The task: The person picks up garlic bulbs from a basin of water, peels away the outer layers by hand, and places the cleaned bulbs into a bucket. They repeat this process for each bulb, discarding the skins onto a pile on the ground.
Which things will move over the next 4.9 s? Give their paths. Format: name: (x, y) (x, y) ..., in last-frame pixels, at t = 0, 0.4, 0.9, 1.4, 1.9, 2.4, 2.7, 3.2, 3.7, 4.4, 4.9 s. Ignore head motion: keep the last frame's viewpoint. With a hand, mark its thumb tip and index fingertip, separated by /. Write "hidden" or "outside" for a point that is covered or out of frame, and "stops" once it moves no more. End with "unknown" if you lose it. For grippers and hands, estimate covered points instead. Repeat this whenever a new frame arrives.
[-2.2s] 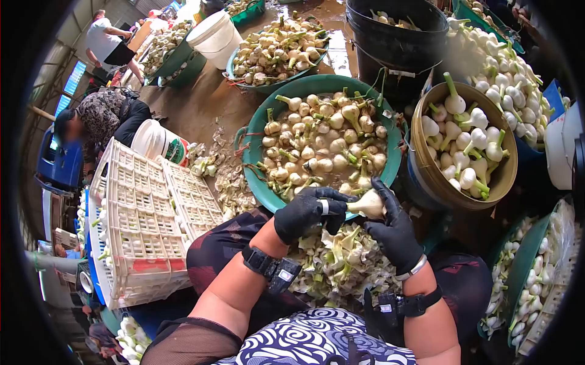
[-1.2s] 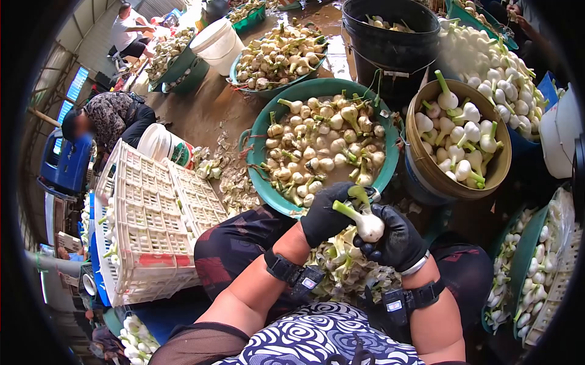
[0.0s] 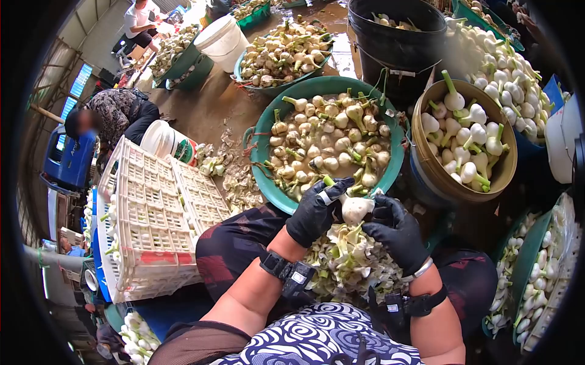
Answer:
garlic bulb with green stem: (355, 210) (357, 201) (462, 123) (470, 166) stops
garlic bulb with green stem: hidden hidden hidden hidden (379, 205) (384, 204) (384, 211) (389, 205) (380, 214) (380, 218) (376, 199)
left hand: (346, 203)/(348, 181) (349, 200)/(351, 198) (363, 135)/(368, 132) (355, 187)/(349, 188) (364, 193)/(367, 197) (371, 200)/(372, 202) (362, 209)/(363, 205) (374, 209)/(375, 194) (365, 215)/(370, 209) (357, 209)/(359, 194) (362, 193)/(369, 191)
right hand: (366, 227)/(376, 199) (401, 202)/(394, 203) (379, 240)/(374, 235) (380, 225)/(384, 204) (379, 213)/(384, 190) (397, 201)/(395, 185) (408, 197)/(386, 198) (404, 199)/(389, 193) (397, 202)/(386, 201) (385, 227)/(377, 206) (432, 195)/(427, 191)

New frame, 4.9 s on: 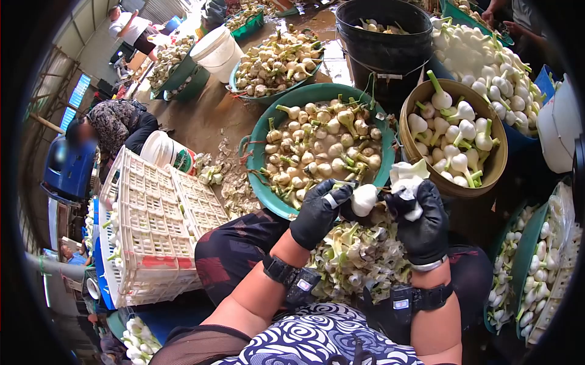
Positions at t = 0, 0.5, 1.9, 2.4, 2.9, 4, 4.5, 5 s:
garlic bulb with green stem: (364, 198) (470, 122) (477, 162) stops
large garlic bulb with long stem: hidden hidden (371, 209) (379, 214) (377, 221) (389, 201) (375, 194) (373, 204)
left hand: (347, 192)/(355, 190) (359, 150)/(364, 152) (359, 202)/(359, 200) (359, 213)/(365, 197) (358, 210)/(361, 198) (362, 207)/(366, 191) (368, 197)/(366, 182) (373, 226)/(370, 219)
right hand: (417, 191)/(411, 187) (378, 227)/(384, 225) (375, 208)/(380, 188) (374, 220)/(378, 200) (385, 207)/(372, 206) (390, 209)/(393, 179) (379, 209)/(387, 192) (395, 205)/(397, 199)

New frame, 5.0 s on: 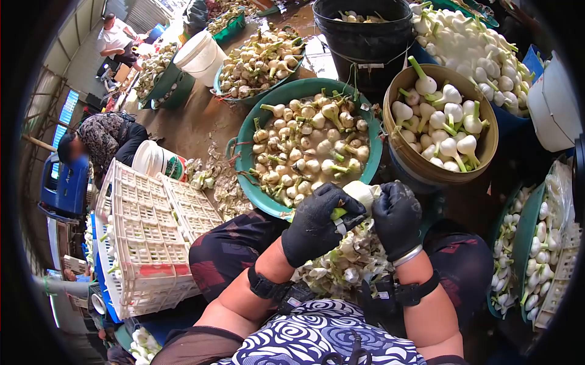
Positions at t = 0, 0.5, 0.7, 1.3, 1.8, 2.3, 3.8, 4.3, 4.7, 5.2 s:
large garlic bulb with long stem: (357, 196) (351, 197) (359, 193) (359, 196) (361, 196) (363, 206) (394, 128) (419, 133) stops
left hand: (358, 219)/(354, 211) (336, 227)/(344, 217) (335, 232)/(357, 220) (338, 234)/(361, 227) (342, 234)/(368, 224) (340, 204)/(339, 170) (351, 134)/(356, 118) (347, 183)/(342, 173) (345, 189)/(340, 183) (336, 196)/(342, 187)
right hand: (381, 196)/(382, 189) (363, 208)/(367, 194) (365, 208)/(371, 186) (369, 204)/(372, 198) (377, 197)/(378, 200) (379, 207)/(370, 177) (358, 219)/(366, 205) (394, 189)/(398, 176) (385, 190)/(389, 178) (353, 199)/(356, 166)

